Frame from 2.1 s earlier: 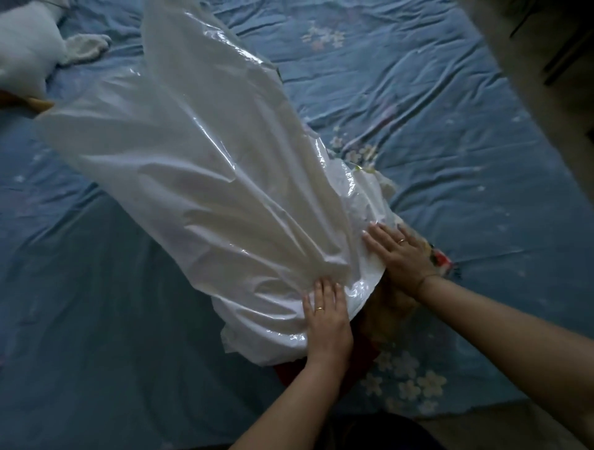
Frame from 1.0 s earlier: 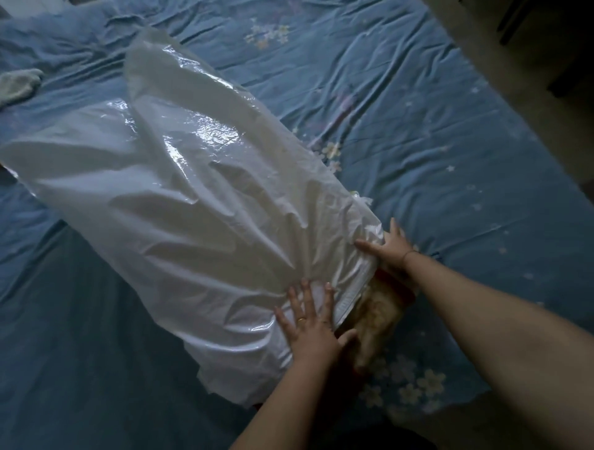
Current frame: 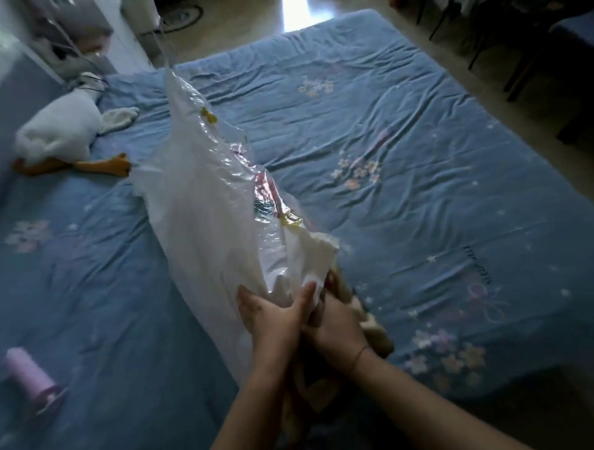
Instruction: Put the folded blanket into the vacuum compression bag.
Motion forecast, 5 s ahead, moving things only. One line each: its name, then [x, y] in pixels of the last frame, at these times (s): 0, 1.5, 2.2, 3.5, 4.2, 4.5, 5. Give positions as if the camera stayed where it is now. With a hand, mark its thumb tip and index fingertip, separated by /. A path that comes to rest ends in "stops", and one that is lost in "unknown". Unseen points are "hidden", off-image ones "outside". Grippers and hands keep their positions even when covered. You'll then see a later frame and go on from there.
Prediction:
flower-print vacuum bag: [232, 237] [20, 365] [49, 359] [57, 359] [54, 355] [61, 349] [82, 337]
folded floral blanket: [325, 343] [96, 419] [109, 397] [99, 373] [96, 368] [88, 364] [110, 352]
left hand: [316, 281]/[246, 282] outside/[73, 428] [155, 411]/[168, 394] [153, 419]/[146, 384] [138, 429]/[151, 401] [176, 398]/[158, 371] [246, 361]/[239, 322]
right hand: [286, 319]/[297, 303] outside [182, 415]/[218, 376] [239, 379]/[250, 374] [257, 329]/[236, 350] [228, 295]/[231, 309] [233, 302]/[238, 310]

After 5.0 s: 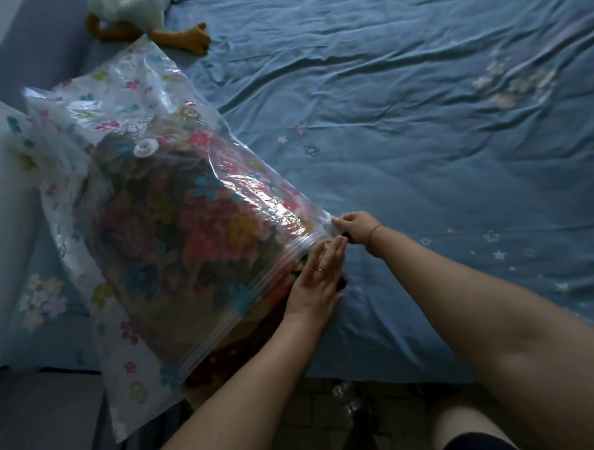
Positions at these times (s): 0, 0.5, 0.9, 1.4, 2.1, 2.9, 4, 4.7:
flower-print vacuum bag: [172, 218] [176, 184] [183, 190] [199, 213] [132, 114] outside hidden outside
folded floral blanket: [200, 241] [208, 237] [212, 234] [222, 239] [287, 180] [418, 124] outside outside
left hand: [343, 288]/[345, 244] [288, 228]/[287, 191] [296, 230]/[296, 226] [263, 286]/[219, 256] [186, 47]/[155, 31] [340, 16]/[305, 31] unknown
right hand: [330, 220]/[339, 230] [354, 217]/[355, 228] [359, 234]/[354, 242] [312, 291]/[301, 280] [350, 94]/[353, 94] outside unknown

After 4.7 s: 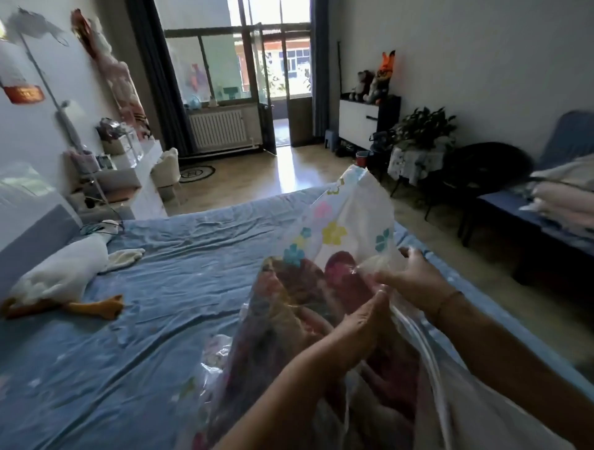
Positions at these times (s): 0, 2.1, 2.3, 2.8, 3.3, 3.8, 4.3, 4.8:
flower-print vacuum bag: [325, 315] [235, 430] [233, 434] [217, 415] [201, 403] [198, 415] [191, 431] [198, 434]
folded floral blanket: [320, 348] [224, 418] [221, 412] [218, 404] [200, 377] [203, 386] stops
left hand: [398, 296]/[406, 296] outside outside outside/[200, 436] outside/[163, 423] outside outside outside
right hand: [359, 272]/[383, 258] outside [329, 401]/[346, 407] [273, 418]/[300, 393] [266, 396]/[288, 372] outside outside [397, 449]/[405, 441]

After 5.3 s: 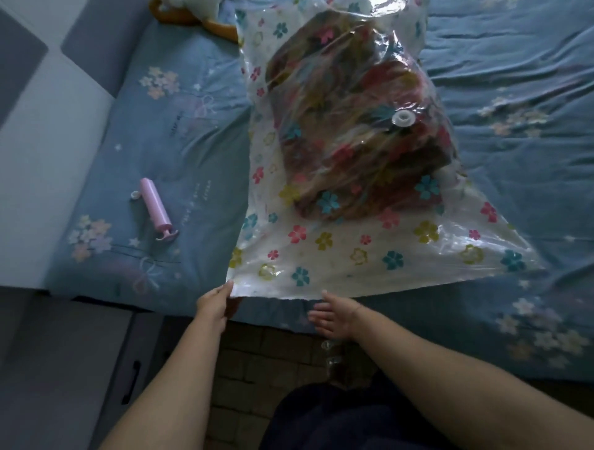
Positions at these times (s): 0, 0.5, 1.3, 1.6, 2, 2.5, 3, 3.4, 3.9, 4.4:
flower-print vacuum bag: [353, 153] [350, 155] [353, 148] [355, 150] [352, 147] [348, 149] [359, 145] [367, 143] [372, 148] [374, 147]
left hand: [235, 282]/[237, 286] [230, 282]/[235, 286] [212, 274]/[216, 282] [298, 265]/[300, 277] [294, 262]/[288, 270] [296, 257]/[294, 273] [398, 264]/[389, 271] [388, 265]/[385, 269] [392, 268]/[393, 277] [507, 258]/[496, 270]
right hand: [322, 292]/[312, 309] [228, 280]/[228, 292] [307, 271]/[311, 281] [306, 270]/[303, 279] [321, 263]/[324, 269] [392, 267]/[386, 271] [396, 259]/[400, 269] [426, 263]/[437, 272] [493, 271]/[501, 275] [499, 261]/[496, 265]

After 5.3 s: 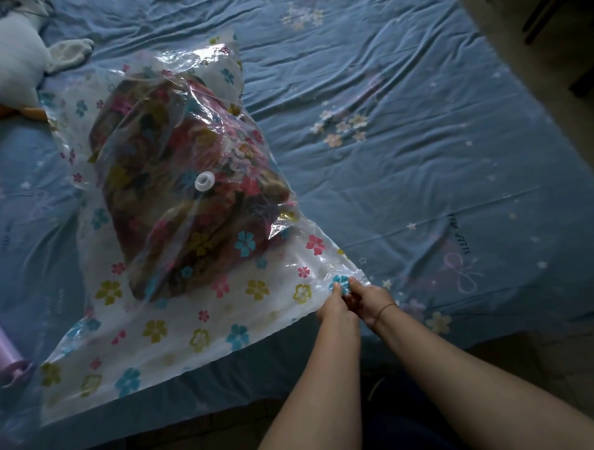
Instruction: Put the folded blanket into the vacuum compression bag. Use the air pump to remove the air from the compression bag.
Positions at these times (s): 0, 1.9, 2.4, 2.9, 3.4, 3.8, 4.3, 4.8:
flower-print vacuum bag: [184, 218] [220, 291] [218, 297] [206, 291] stops
pink hand air pump: [7, 355] [7, 355] [7, 355] [7, 355] outside outside outside [190, 336]
left hand: [340, 281]/[344, 286] outside outside outside [4, 357]/[21, 362] [19, 352]/[21, 357] [11, 342]/[31, 339] [147, 343]/[160, 347]
right hand: [346, 278]/[344, 287] outside [239, 438]/[247, 449] outside/[16, 414] [15, 368]/[16, 377] [20, 367]/[16, 370] outside/[13, 357] [166, 350]/[224, 308]

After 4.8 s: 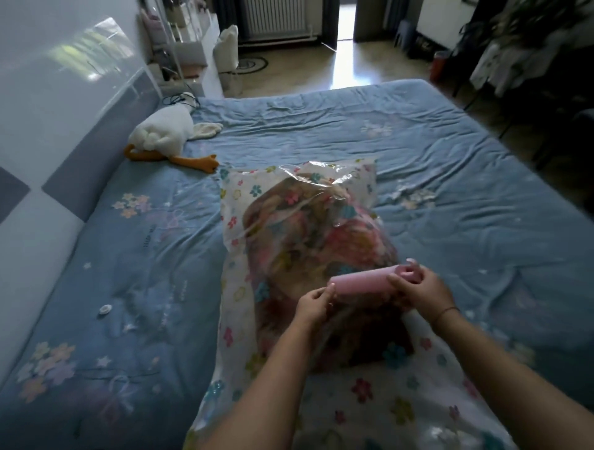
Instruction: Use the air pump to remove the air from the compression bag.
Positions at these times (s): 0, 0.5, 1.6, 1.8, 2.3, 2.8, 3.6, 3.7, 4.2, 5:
pink hand air pump: [371, 283] [386, 253] [351, 260] [351, 264] [355, 267] [362, 261] [405, 252] [415, 252] [401, 262] [413, 240]
left hand: [333, 288]/[338, 295] [323, 277]/[327, 285] [325, 256]/[331, 268] [311, 251]/[325, 268] [361, 279]/[359, 255] [370, 266]/[369, 247] [418, 266]/[410, 241] [423, 266]/[415, 242] [416, 273]/[404, 245] [414, 265]/[400, 241]
right hand: [382, 272]/[399, 266] [397, 236]/[405, 214] [350, 257]/[338, 247] [341, 256]/[336, 248] [338, 251]/[361, 243] [363, 240]/[373, 242] [410, 238]/[419, 254] [419, 231]/[431, 248] [397, 247]/[420, 258] [450, 196]/[434, 226]

